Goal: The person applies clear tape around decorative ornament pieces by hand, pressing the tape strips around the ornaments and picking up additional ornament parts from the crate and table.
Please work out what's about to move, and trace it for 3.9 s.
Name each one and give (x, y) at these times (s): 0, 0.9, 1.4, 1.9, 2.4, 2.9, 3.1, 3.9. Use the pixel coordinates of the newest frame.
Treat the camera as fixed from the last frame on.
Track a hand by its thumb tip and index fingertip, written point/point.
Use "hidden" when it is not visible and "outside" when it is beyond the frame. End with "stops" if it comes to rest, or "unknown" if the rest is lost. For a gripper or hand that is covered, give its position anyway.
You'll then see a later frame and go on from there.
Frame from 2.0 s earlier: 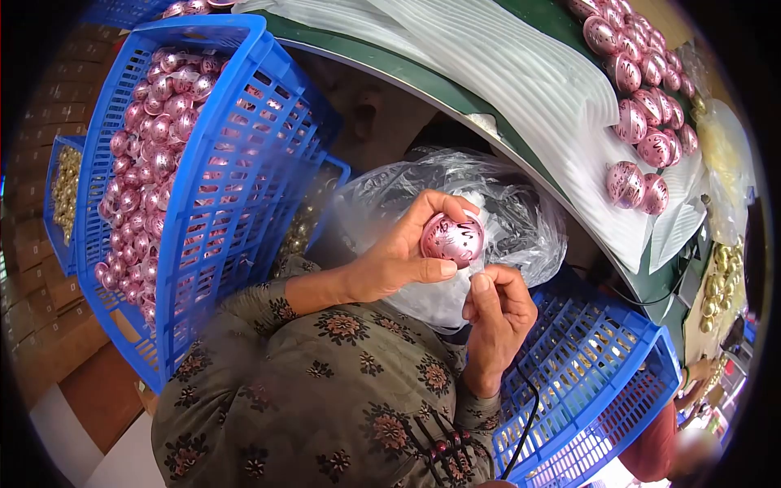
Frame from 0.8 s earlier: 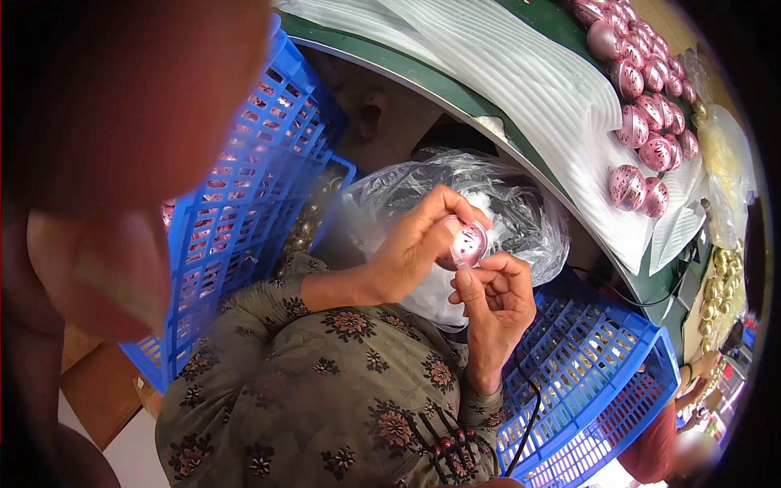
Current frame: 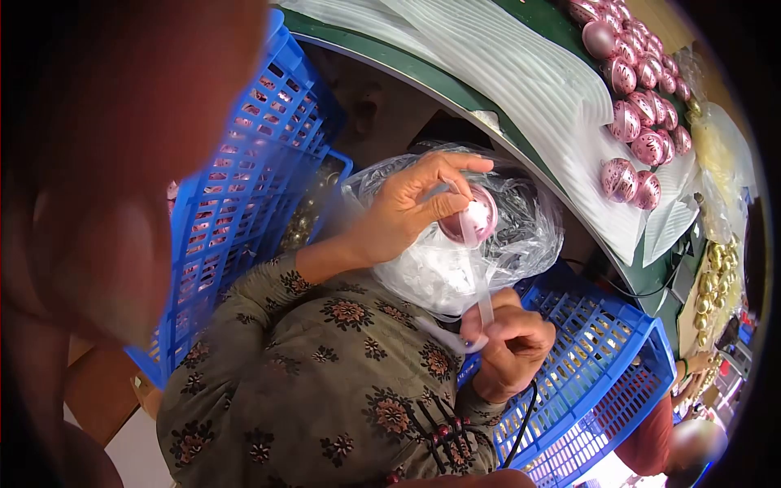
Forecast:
pink patterned ball ornament: (467, 215) (448, 233) (452, 233) (457, 230) (460, 236) (468, 198) (465, 203) (448, 208)
translucent white ribbon strip: (481, 287) (470, 202) (481, 213) (490, 211) (484, 222) (461, 200) (457, 196) (451, 198)
left hand: (464, 201)/(465, 197) (467, 210)/(470, 189) (472, 213)/(473, 188) (477, 230)/(493, 196) (466, 239)/(470, 232) (458, 196)/(462, 202) (455, 194)/(459, 198) (443, 215)/(450, 206)
right hand: (479, 341)/(485, 332) (465, 217)/(460, 225) (486, 230)/(495, 216) (499, 224)/(503, 221) (502, 202)/(497, 202) (467, 215)/(473, 210) (459, 216)/(466, 202) (453, 201)/(456, 198)

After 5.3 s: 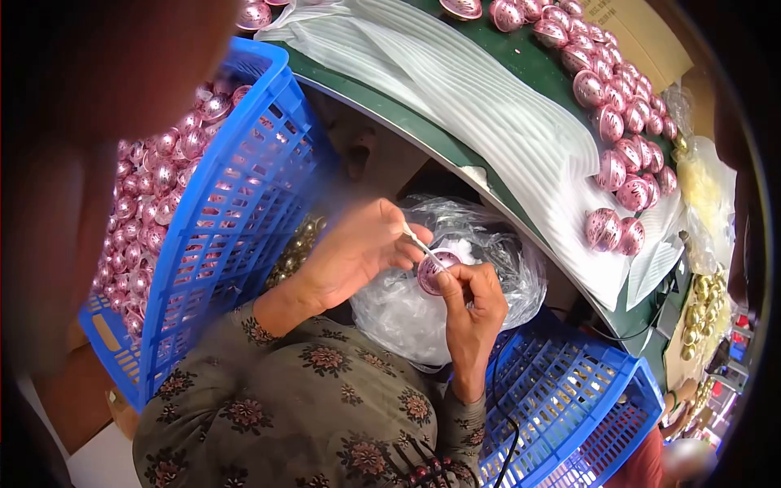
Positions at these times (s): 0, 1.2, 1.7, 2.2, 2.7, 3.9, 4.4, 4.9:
pink patterned ball ornament: (461, 5) (461, 5) (461, 5) (461, 5) outside (465, 288) (460, 282) (456, 286)
translucent white ribbon strip: hidden hidden (454, 270) (479, 293) (482, 292) (481, 299) (458, 319) (457, 310)
left hand: (396, 222)/(401, 227) (440, 277)/(448, 255) (440, 242)/(437, 244) (468, 207)/(494, 178) (496, 4)/outside (449, 306)/(463, 249) (451, 312)/(466, 254) (451, 314)/(467, 268)
right hand: (444, 276)/(451, 276) (451, 280)/(453, 278) (480, 279)/(484, 273) (489, 281)/(491, 270) (492, 286)/(493, 279) (480, 307)/(483, 302) (459, 325)/(461, 321) (458, 318)/(462, 313)

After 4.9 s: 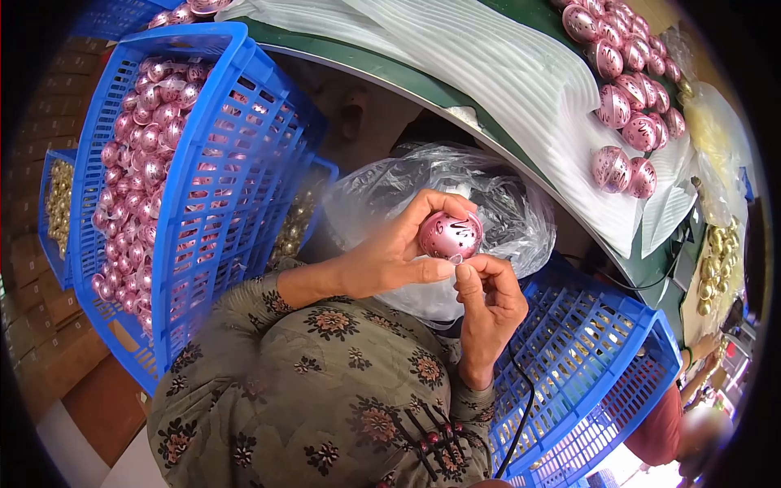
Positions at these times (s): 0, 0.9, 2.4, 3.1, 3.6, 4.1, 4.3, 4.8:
pink patterned ball ornament: (450, 235) (453, 237) (444, 250) (455, 233) (453, 231) (457, 202) (461, 184) (456, 206)
translucent white ribbon strip: (458, 261) (462, 262) (472, 252) (470, 256) (456, 252) (444, 250) (451, 302) (447, 225)
left hand: (450, 267)/(463, 215) (450, 230)/(464, 215) (465, 247)/(466, 251) (456, 220)/(475, 209) (455, 209)/(475, 207) (455, 214)/(463, 213) (464, 200)/(469, 202) (456, 195)/(463, 193)
right hand: (459, 270)/(464, 265) (464, 271)/(467, 267) (473, 262)/(482, 254) (470, 262)/(478, 260) (452, 259)/(479, 247) (435, 275)/(457, 255) (446, 359)/(449, 348) (452, 239)/(455, 225)

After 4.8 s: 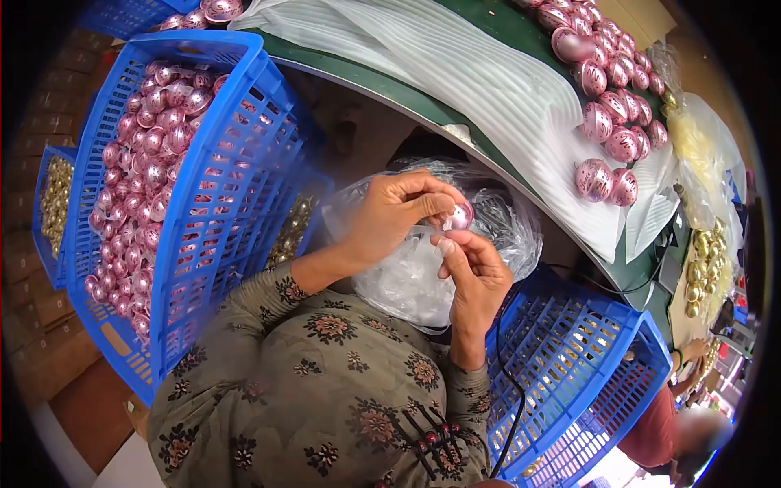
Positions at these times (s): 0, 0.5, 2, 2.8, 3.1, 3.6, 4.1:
pink patterned ball ornament: (451, 213) (427, 243) (428, 245) (446, 232) (455, 204) (446, 206) (446, 207)
translucent white ribbon strip: (443, 232) (442, 239) (472, 199) (459, 220) (445, 198) (437, 200) (441, 212)
left hand: (451, 204)/(458, 203) (451, 207)/(457, 195) (464, 217)/(466, 188) (447, 218)/(449, 213) (441, 194)/(446, 199) (433, 198)/(438, 196) (427, 227)/(434, 220)
right hand: (447, 245)/(449, 233) (448, 222)/(447, 222) (468, 212)/(475, 202) (472, 212)/(472, 211) (449, 213)/(454, 206) (445, 213)/(450, 196) (443, 211)/(446, 211)

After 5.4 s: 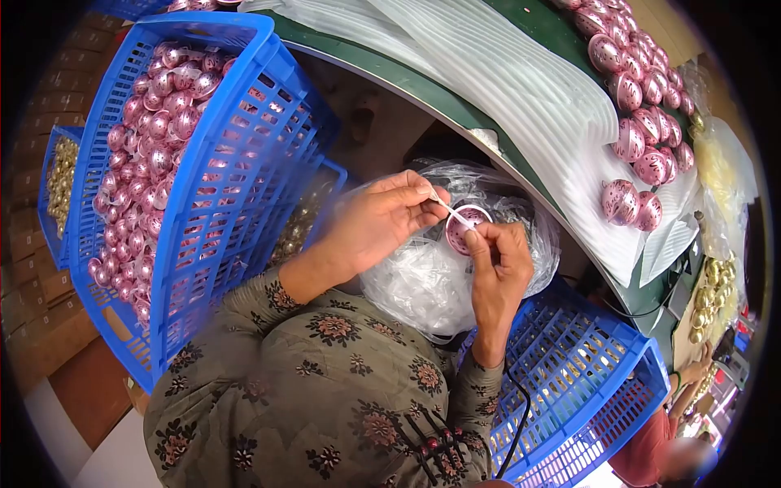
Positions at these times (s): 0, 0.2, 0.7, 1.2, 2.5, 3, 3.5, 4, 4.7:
pink patterned ball ornament: (469, 229) (476, 231) (112, 164) hidden hidden hidden hidden hidden hidden
pink patterned ball ornament: hidden hidden hidden hidden (489, 209) (473, 231) (476, 243) (474, 237) (475, 247)
translucent white ribbon strip: hidden hidden hidden (465, 227) (506, 252) (472, 261) (476, 268) (474, 285) (477, 274)
left hand: (419, 185)/(427, 192) (439, 200)/(443, 206) (89, 171)/(83, 160) (390, 94)/(392, 62) (466, 190)/(491, 168) (457, 224)/(486, 203) (464, 241)/(488, 208) (469, 276)/(487, 211) (467, 282)/(491, 231)
right hand: (470, 233)/(478, 232) (488, 235)/(494, 234) (463, 257)/(468, 245) (476, 234)/(477, 231) (508, 264)/(511, 252) (472, 274)/(477, 268) (474, 281)/(481, 275) (475, 293)/(479, 290) (477, 282)/(482, 277)

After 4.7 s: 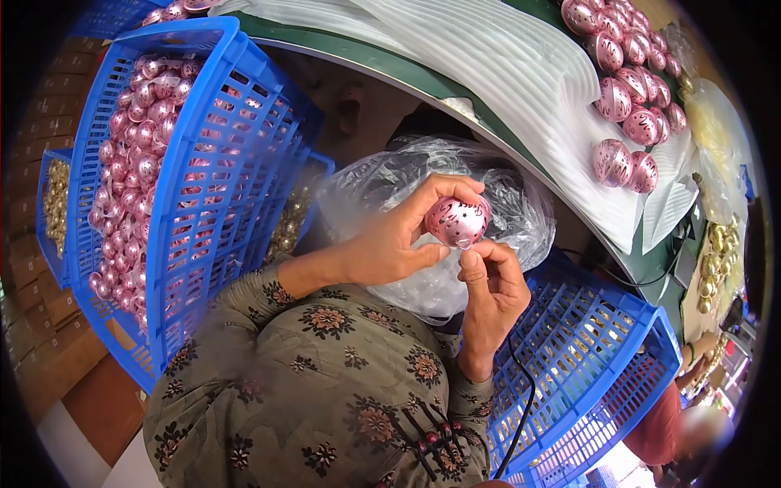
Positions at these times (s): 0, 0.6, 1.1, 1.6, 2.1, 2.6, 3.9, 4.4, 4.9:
pink patterned ball ornament: (458, 217) (453, 211) (443, 173) (468, 96) (464, 107) (444, 177) (424, 234) (425, 235) (432, 233)
translucent white ribbon strip: (465, 246) (453, 241) (441, 237) (447, 202) (445, 195) (431, 280) (450, 207) (460, 199) (476, 221)
left hand: (453, 255)/(472, 199) (447, 190)/(465, 191) (441, 171)/(449, 172) (478, 125)/(488, 116) (464, 126)/(480, 119) (455, 179)/(456, 178) (442, 202)/(449, 174) (456, 227)/(467, 189) (469, 244)/(507, 185)
right hand: (465, 255)/(470, 250) (454, 250)/(475, 235) (444, 279)/(456, 264) (427, 274)/(418, 261) (486, 251)/(505, 232) (429, 350)/(414, 332) (454, 237)/(461, 224) (463, 217)/(472, 206) (486, 206)/(487, 200)

